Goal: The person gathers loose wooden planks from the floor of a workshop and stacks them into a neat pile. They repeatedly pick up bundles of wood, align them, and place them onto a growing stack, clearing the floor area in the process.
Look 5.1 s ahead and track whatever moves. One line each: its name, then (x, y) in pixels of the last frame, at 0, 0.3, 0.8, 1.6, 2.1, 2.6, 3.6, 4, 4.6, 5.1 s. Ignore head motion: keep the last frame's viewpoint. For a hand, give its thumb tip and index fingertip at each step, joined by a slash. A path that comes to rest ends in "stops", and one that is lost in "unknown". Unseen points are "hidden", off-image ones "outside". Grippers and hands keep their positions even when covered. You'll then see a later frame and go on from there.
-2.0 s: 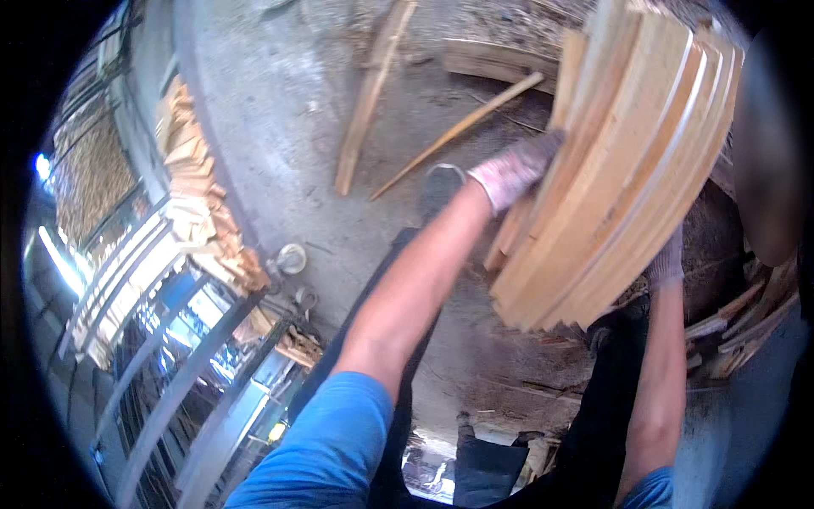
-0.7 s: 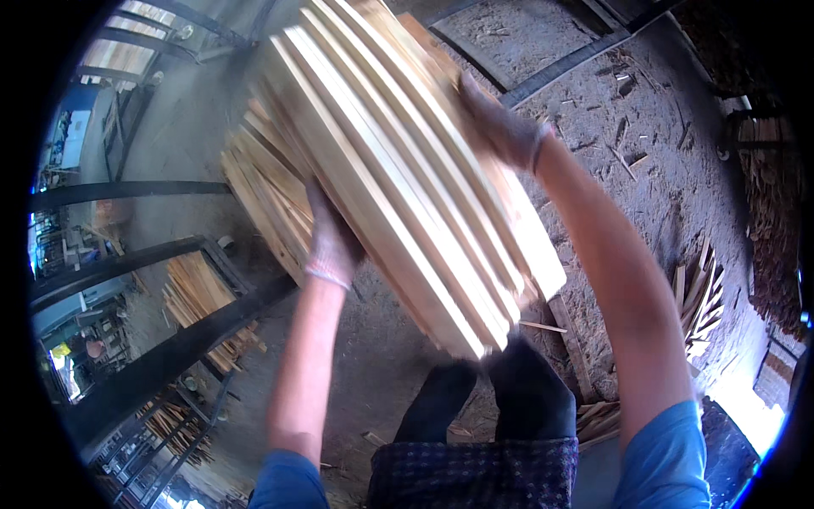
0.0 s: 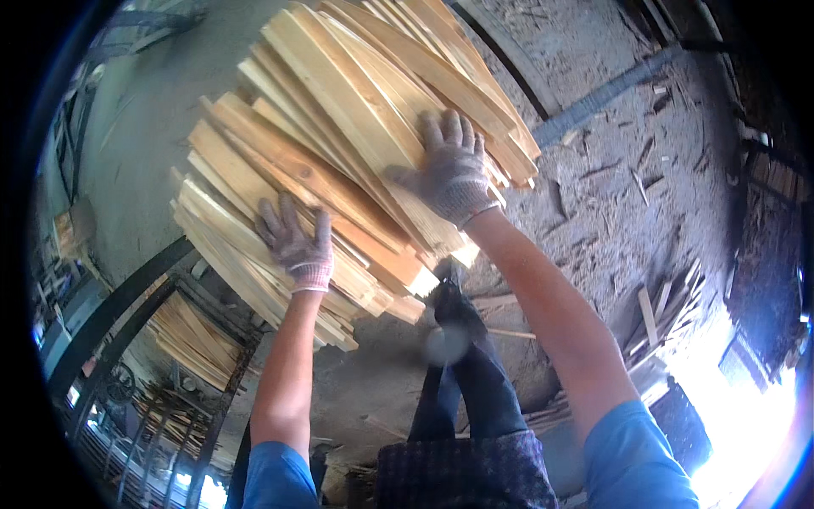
narrow wooden strip: hidden hidden hidden hidden (558, 387) (537, 343) (525, 300) stops
orange-tinted wooden plank: hidden hidden hidden (559, 406) (558, 406) (589, 367) (575, 368) stops
pair of pale wooden planks: hidden hidden hidden hidden hidden hidden (555, 389) (566, 346) (550, 323) (550, 323)
golden wooden plank: hidden hidden hidden hidden hidden hidden (554, 401) (544, 385) (563, 348) (563, 348)
left hand: (327, 212)/(280, 194) (314, 207)/(270, 185) (416, 323)/(397, 281) (532, 414)/(525, 401) (560, 402)/(559, 393) (578, 368)/(576, 357) (540, 406)/(538, 393) (541, 394)/(537, 386) (550, 384)/(563, 369) (557, 401)/(555, 392)
right hand: (392, 171)/(432, 113) (480, 283)/(517, 241) (492, 460)/(502, 455) (545, 415)/(556, 414) (563, 398)/(567, 396) (588, 383)/(589, 377) (548, 400)/(545, 398) (547, 402)/(538, 399) (551, 396)/(563, 399) (562, 386)/(571, 380)

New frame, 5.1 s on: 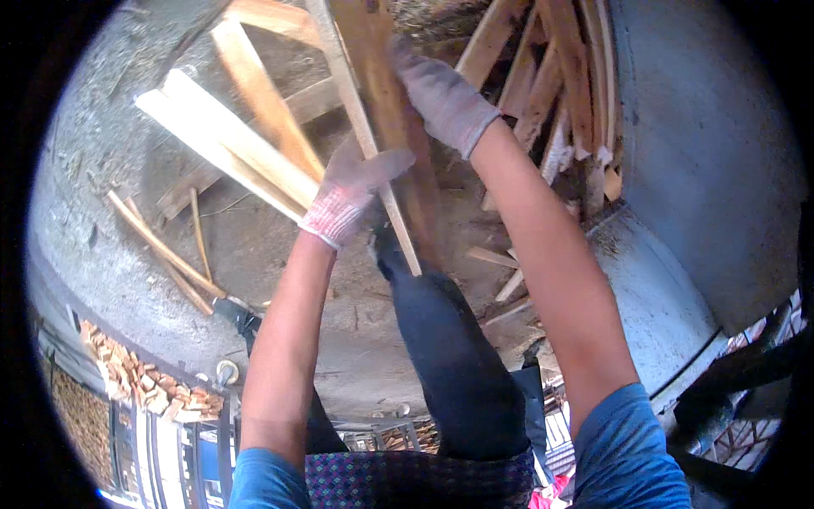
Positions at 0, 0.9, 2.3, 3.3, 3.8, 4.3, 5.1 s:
pale wooden slat: (360, 127) (274, 148) (272, 159) stops
dark brown wooden plank: (397, 115) (320, 161) (430, 393) hidden hidden hidden hidden
narrow wooden strip: hidden hidden hidden (513, 97) (513, 97) (424, 146) (184, 277)
left hand: (405, 155)/(398, 135) (299, 155)/(295, 143) (139, 370)/(140, 363) (209, 417)/(197, 392) (271, 408)/(264, 383) (351, 339)/(329, 305) (354, 271)/(332, 233)
right hand: (399, 98)/(390, 59) (332, 191)/(342, 180) (438, 410)/(423, 397) (444, 391)/(452, 360) (490, 256)/(529, 224) (408, 214)/(433, 206) (573, 99)/(593, 89)

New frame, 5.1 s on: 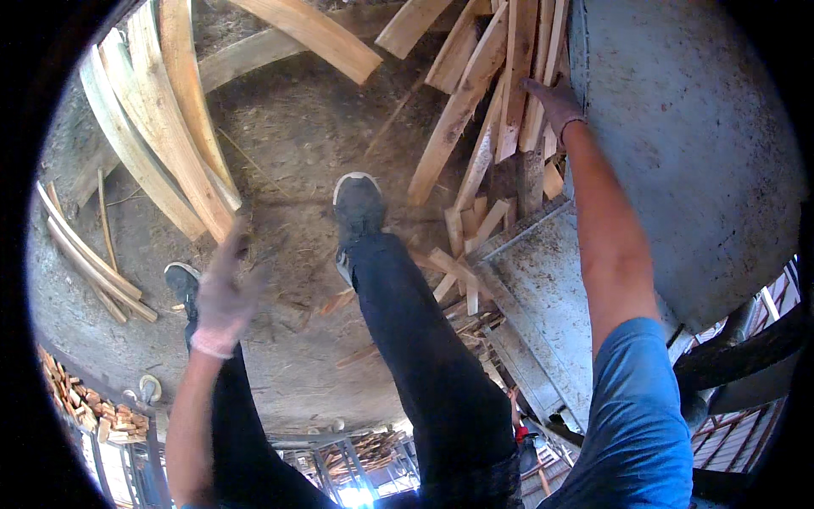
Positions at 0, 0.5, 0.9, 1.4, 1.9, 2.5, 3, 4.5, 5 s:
orange-tinted wooden plank: (312, 32) (312, 32) (312, 32) (312, 32) (312, 32) (312, 32) (291, 16) (232, 94) (232, 94)
thin pale wooden strip: hidden (481, 84) (261, 119) (88, 172) stops
bunch of wide tan planks: hidden (445, 71) (452, 96) (450, 95) (372, 116) (164, 165) (152, 125) stops
pale knotty wooden planks: hidden hidden hidden hidden hidden hidden hidden (365, 21) (302, 91)
bunch of tan wooden planks: hidden hidden hidden hidden hidden hidden hidden (452, 83) (407, 91)
left hand: (254, 270)/(230, 223) (427, 141)/(394, 105) (309, 158)/(302, 151) (381, 142)/(355, 129) (385, 214)/(363, 186) (159, 231)/(164, 215) (194, 192)/(153, 162) (369, 70)/(380, 3) (299, 140)/(293, 63)
right hand: (517, 83)/(540, 77) (452, 130)/(475, 117) (391, 178)/(416, 155) (450, 108)/(447, 110) (374, 188)/(392, 176) (184, 137)/(212, 159) (308, 63)/(355, 15) (454, 140)/(488, 114) (429, 123)/(453, 88)

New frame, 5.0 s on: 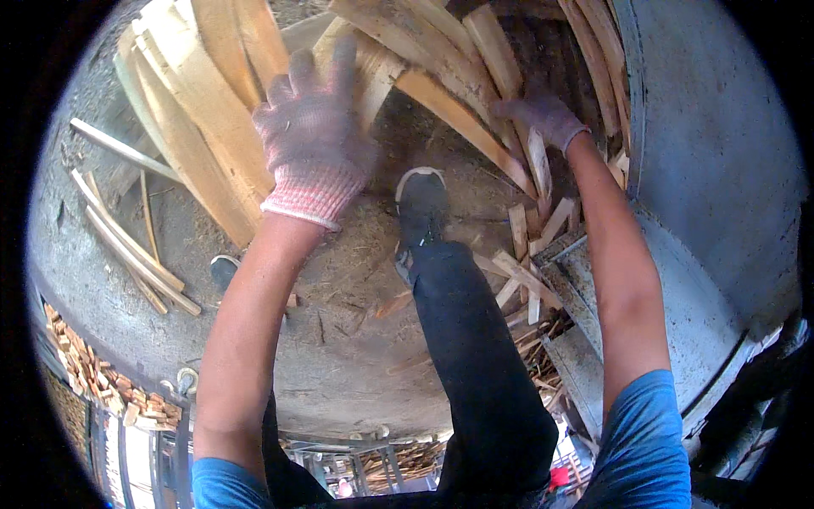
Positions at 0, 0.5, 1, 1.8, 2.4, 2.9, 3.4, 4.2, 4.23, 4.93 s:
pale knotty wooden planks: (356, 70) (246, 107) (110, 207) (161, 151) (161, 151) hidden hidden hidden hidden hidden
bunch of tan wooden planks: (464, 83) (439, 77) (193, 149) (237, 95) (237, 95) (237, 95) (237, 95) (237, 95) (237, 95) hidden
light wooden plank: hidden hidden outside (583, 22) (452, 19) (204, 180) (190, 179) stops
tan wooden plank: hidden hidden hidden hidden (631, 28) (631, 28) (608, 39) (607, 57) (612, 60) (224, 126)
left hand: (355, 122)/(346, 38) (273, 250)/(192, 165) (225, 346)/(166, 289) (264, 281)/(242, 228) (341, 289)/(323, 236) (221, 181)/(205, 183) (208, 198)/(167, 181) (214, 212)/(187, 184) (216, 209)/(188, 181) (190, 227)/(171, 210)
right hand: (491, 112)/(511, 79) (439, 107)/(461, 87) (178, 139)/(233, 125) (563, 25)/outside (479, 53)/(484, 40) (520, 63)/(541, 35) (601, 83)/(604, 76) (599, 49)/(600, 46) (598, 49)/(599, 46) (279, 118)/(299, 98)

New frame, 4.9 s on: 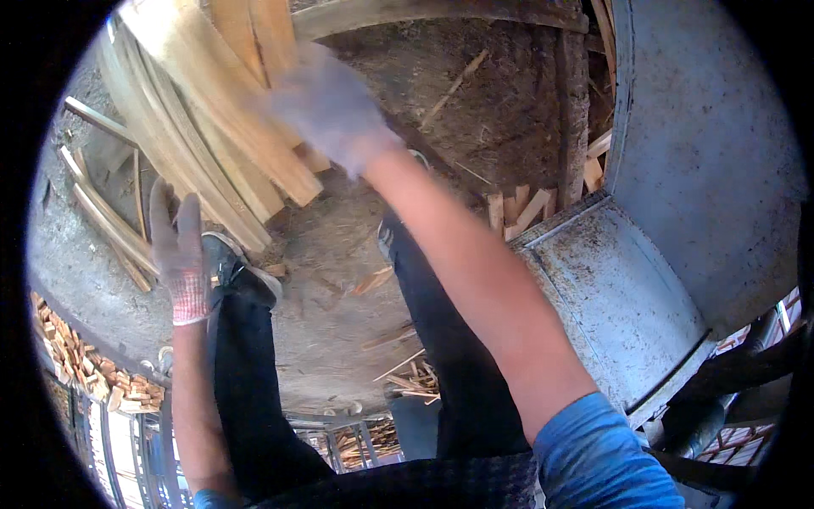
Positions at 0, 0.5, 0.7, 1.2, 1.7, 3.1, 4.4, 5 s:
bundle of mixed wooden planks: hidden (218, 111) (218, 111) (218, 111) (235, 124) (269, 118) (164, 354) (93, 460)
orange-tinted wooden plank: (273, 38) (273, 38) (273, 38) (273, 38) (254, 49) hidden (86, 327) hidden
thin pale wooden strip: (102, 123) (102, 123) (102, 123) (102, 123) (102, 123) (200, 150) (88, 346) hidden
tan wooden plank: (229, 102) (246, 105) (246, 105) (246, 105) hidden hidden hidden hidden
thin orange wooden strip: (415, 128) (421, 122) (434, 132) (119, 228) (106, 219) stops
left hand: (186, 201)/(165, 183) (205, 223)/(183, 198) (274, 255)/(250, 219) (134, 241)/(134, 246) (202, 128)/(187, 139) (152, 126)/(194, 102) (195, 416)/(191, 361) outside/(125, 460)
right hand: (285, 97)/(304, 78) (449, 164)/(461, 153) (455, 194)/(464, 181) (229, 212)/(255, 171) (312, 34)/(303, 57) (334, 37)/(328, 52) (215, 452)/(241, 362) outside/(136, 462)

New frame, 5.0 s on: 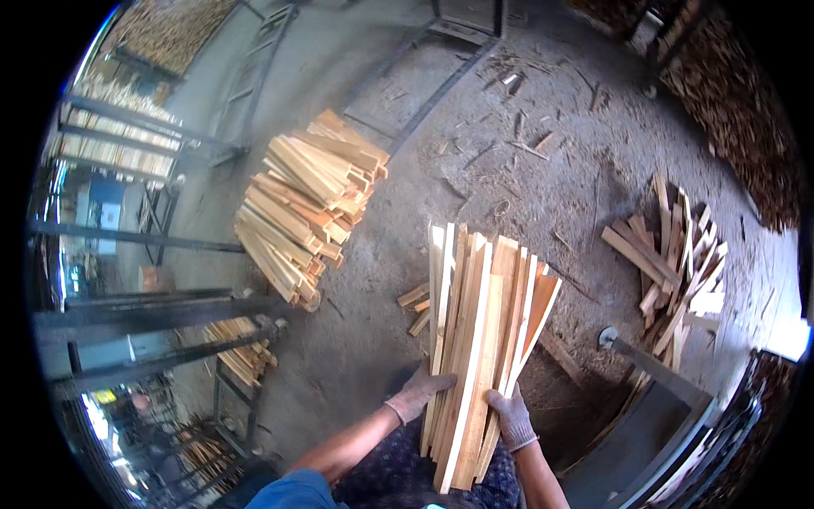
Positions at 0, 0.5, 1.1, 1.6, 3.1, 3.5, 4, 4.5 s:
bundle of mixed wooden planks: (481, 350) (422, 235) (341, 114) (352, 101) (365, 102) (358, 99) stops
orange-tinted wooden plank: (534, 318) (463, 185) hidden hidden hidden hidden hidden hidden
thin pale wooden strip: (436, 305) (368, 208) hidden hidden hidden hidden hidden hidden
flat brown wooden plank: hidden hidden hidden (379, 92) (396, 120) (402, 115) (404, 107) (399, 125)
left hand: (457, 378)/(452, 359) (418, 276)/(425, 272) (358, 142)/(360, 146) (344, 205)/(338, 209) (383, 117)/(380, 105) (386, 119)/(388, 109) (397, 118)/(397, 112) (429, 91)/(427, 89)
right hand: (489, 394)/(498, 382) (448, 277)/(469, 271) (354, 117)/(374, 107) (386, 148)/(395, 132) (403, 113)/(406, 120) (404, 116)/(419, 129) (403, 103)/(407, 110) (415, 87)/(429, 82)

